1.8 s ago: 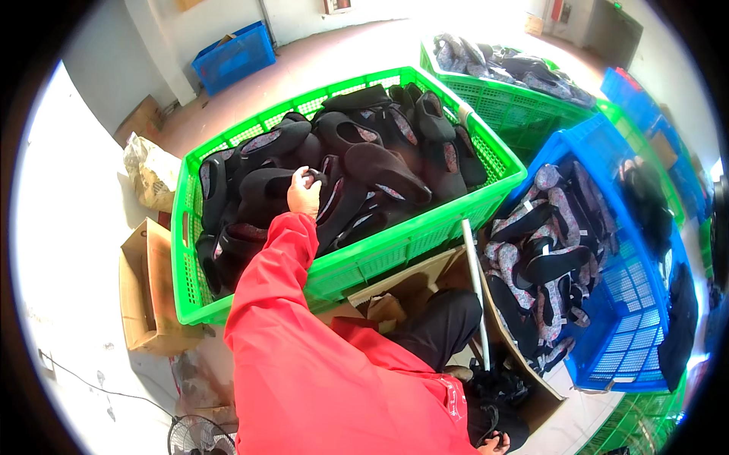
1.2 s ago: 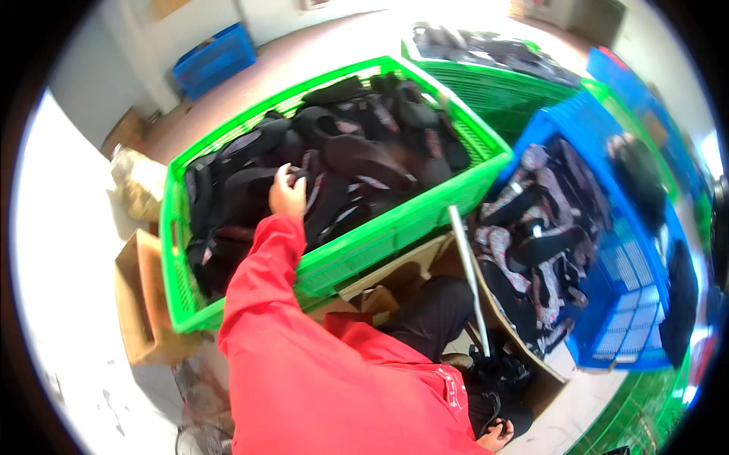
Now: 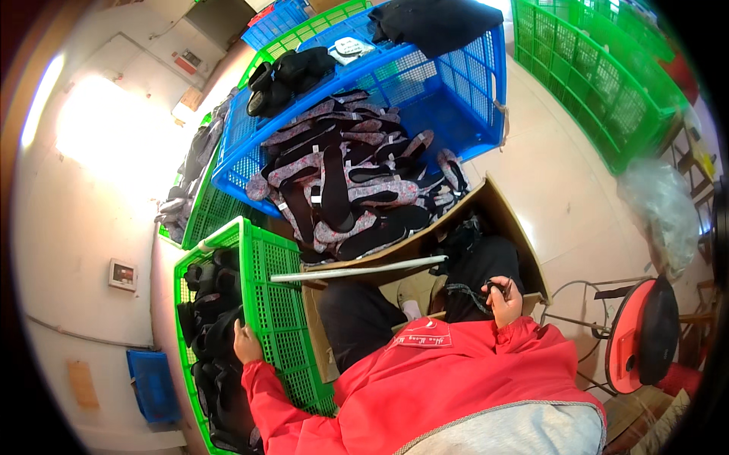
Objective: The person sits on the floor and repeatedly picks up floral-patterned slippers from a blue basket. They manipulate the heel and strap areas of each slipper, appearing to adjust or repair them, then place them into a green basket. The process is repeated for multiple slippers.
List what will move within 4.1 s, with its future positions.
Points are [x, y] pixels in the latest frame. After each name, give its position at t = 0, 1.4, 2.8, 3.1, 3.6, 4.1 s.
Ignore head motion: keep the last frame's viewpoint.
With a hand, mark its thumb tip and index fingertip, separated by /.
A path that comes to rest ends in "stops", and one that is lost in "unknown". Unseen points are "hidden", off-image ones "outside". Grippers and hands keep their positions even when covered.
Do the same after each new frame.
floral slipper with black sole: [334, 188] [338, 187] [326, 187] [323, 171] [316, 184] [346, 212]
small thread snips: [499, 289] [514, 289] hidden [515, 285] [514, 284] [514, 276]
left hand: [248, 326]/[238, 319] [340, 218]/[339, 222] [318, 218]/[324, 216] [312, 198]/[317, 196] [299, 211]/[303, 210] [318, 240]/[326, 237]

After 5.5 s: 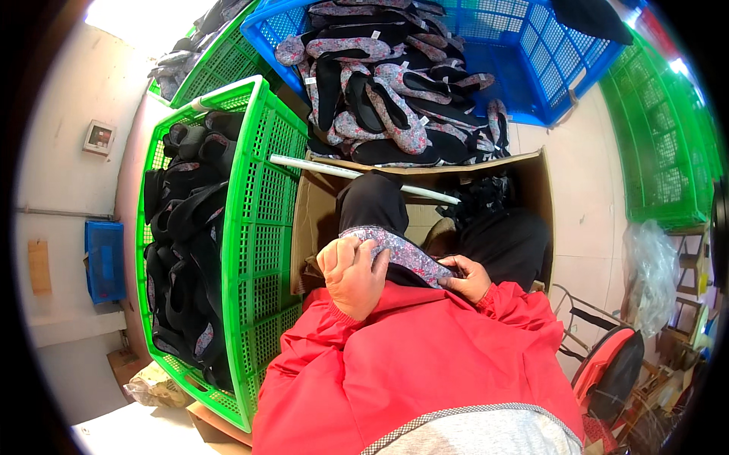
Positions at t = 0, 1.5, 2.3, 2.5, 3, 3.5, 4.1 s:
floral slipper with black sole: [396, 255] [399, 249] [411, 257] [407, 258] [419, 255] [381, 246] [381, 250]
small thread snips: [454, 270] [408, 226] [477, 251] [473, 252] [472, 251] [461, 248] [483, 246]
left hand: [383, 254]/[374, 248] [388, 215]/[388, 207] [362, 224]/[360, 220] [362, 227]/[358, 224] [430, 220]/[434, 218] [434, 272]/[445, 267] [429, 273]/[435, 269]
right hand: [442, 282]/[437, 264] [407, 235]/[404, 219] [462, 252]/[456, 248] [463, 252]/[452, 251] [461, 252]/[449, 249] [450, 252]/[437, 253] [474, 246]/[463, 242]

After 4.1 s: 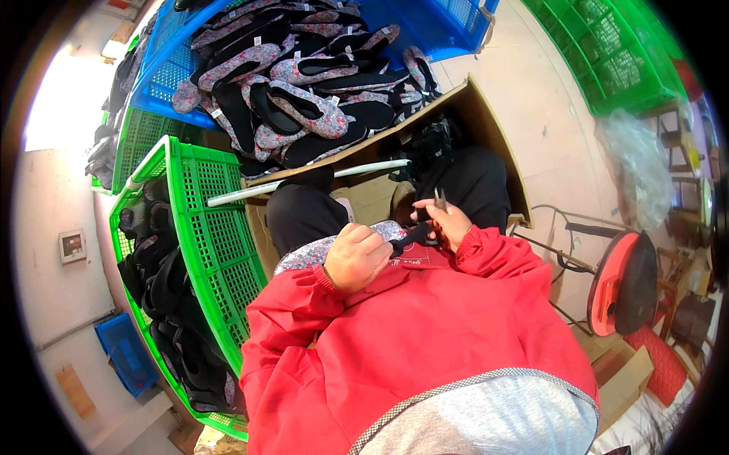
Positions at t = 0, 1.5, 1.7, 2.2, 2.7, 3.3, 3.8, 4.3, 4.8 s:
floral slipper with black sole: [333, 249] [322, 253] [323, 253] [323, 252] [321, 252] [321, 250] [321, 248] [366, 244] [323, 251]
small thread snips: [440, 201] [406, 254] [406, 255] [404, 255] [406, 254] [406, 251] [400, 244] [406, 232] [403, 240]
left hand: [385, 256]/[388, 250] [380, 249]/[381, 245] [381, 250]/[381, 246] [383, 251]/[382, 247] [382, 244]/[381, 241] [379, 240]/[377, 239] [379, 238]/[378, 238] [370, 219]/[368, 214] [386, 244]/[383, 239]
right hand: [429, 205]/[418, 205] [403, 248]/[404, 255] [402, 249]/[404, 255] [398, 247]/[404, 253] [403, 246]/[404, 251] [404, 242]/[404, 250] [402, 238]/[403, 248] [418, 230]/[414, 238] [407, 248]/[410, 242]

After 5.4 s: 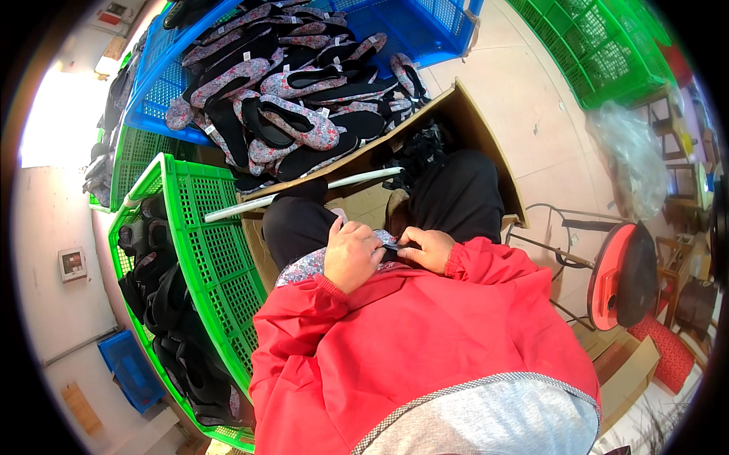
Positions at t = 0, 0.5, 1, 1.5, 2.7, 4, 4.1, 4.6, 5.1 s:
floral slipper with black sole: [320, 263] [320, 263] [319, 263] [338, 267] [349, 263] [348, 271] stops
small thread snips: [396, 247] [396, 245] [402, 237] [366, 237] [366, 247] [382, 196] [386, 196] [381, 234] [369, 233]
left hand: [381, 250]/[378, 246] [383, 249]/[379, 246] [375, 244]/[372, 237] [314, 243]/[311, 238] [342, 249]/[342, 236] [364, 229]/[357, 238] [361, 227]/[357, 235] [357, 219]/[353, 230] [362, 219]/[356, 226]
right hand: [400, 252]/[404, 244] [401, 251]/[405, 245] [408, 238]/[405, 227] [363, 253]/[357, 226] [363, 255]/[363, 245] [379, 205]/[381, 192] [393, 202]/[395, 202] [386, 231]/[385, 234] [372, 231]/[379, 235]

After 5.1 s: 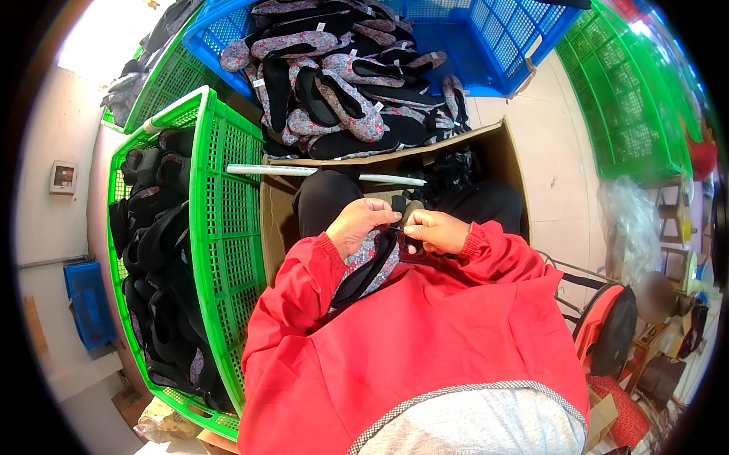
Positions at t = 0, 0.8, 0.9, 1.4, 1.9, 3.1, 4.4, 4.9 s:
floral slipper with black sole: [368, 263] [370, 263] [370, 263] [372, 263] [373, 261] [384, 254] [417, 226] [410, 261]
small thread snips: [401, 230] [399, 228] [399, 229] [400, 228] [401, 229] [407, 232] [438, 165] [438, 215]
left hand: [397, 215]/[391, 220] [400, 217]/[395, 221] [401, 217]/[395, 222] [401, 217]/[398, 222] [400, 211]/[397, 217] [382, 242]/[381, 213] [411, 181]/[413, 151] [401, 236]/[402, 224]
right hand: [406, 229]/[409, 235] [404, 228]/[407, 235] [404, 229]/[407, 234] [405, 230]/[408, 235] [410, 231]/[409, 236] [392, 243]/[405, 220] [435, 178]/[434, 156] [437, 233]/[424, 222]

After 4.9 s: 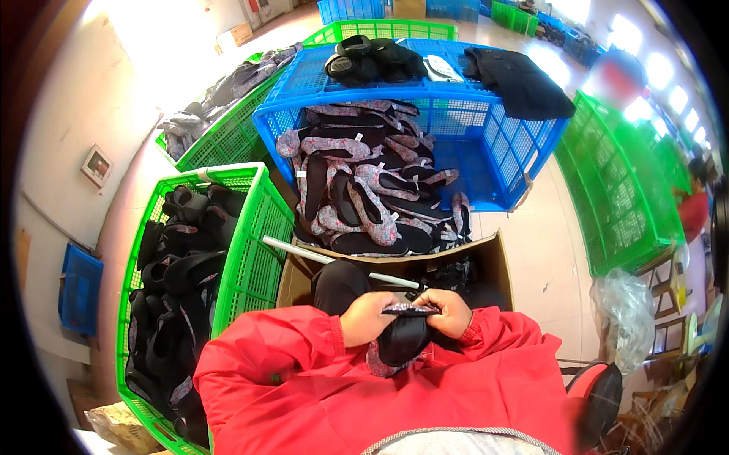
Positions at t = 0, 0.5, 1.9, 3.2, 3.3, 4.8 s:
floral slipper with black sole: [401, 337] [418, 331] [367, 341] [372, 343] stops
small thread snips: [427, 303] [428, 298] [402, 318] [395, 297] [383, 292] [380, 305]
left hand: [396, 316]/[398, 307] [408, 318]/[426, 322] [354, 304]/[352, 292] [365, 305]/[365, 297] [365, 306]/[366, 297] unknown
right hand: [425, 317]/[416, 308] [417, 309]/[414, 307] [384, 328]/[394, 328] [384, 302]/[383, 297] [378, 299]/[377, 295] [381, 311]/[380, 303]

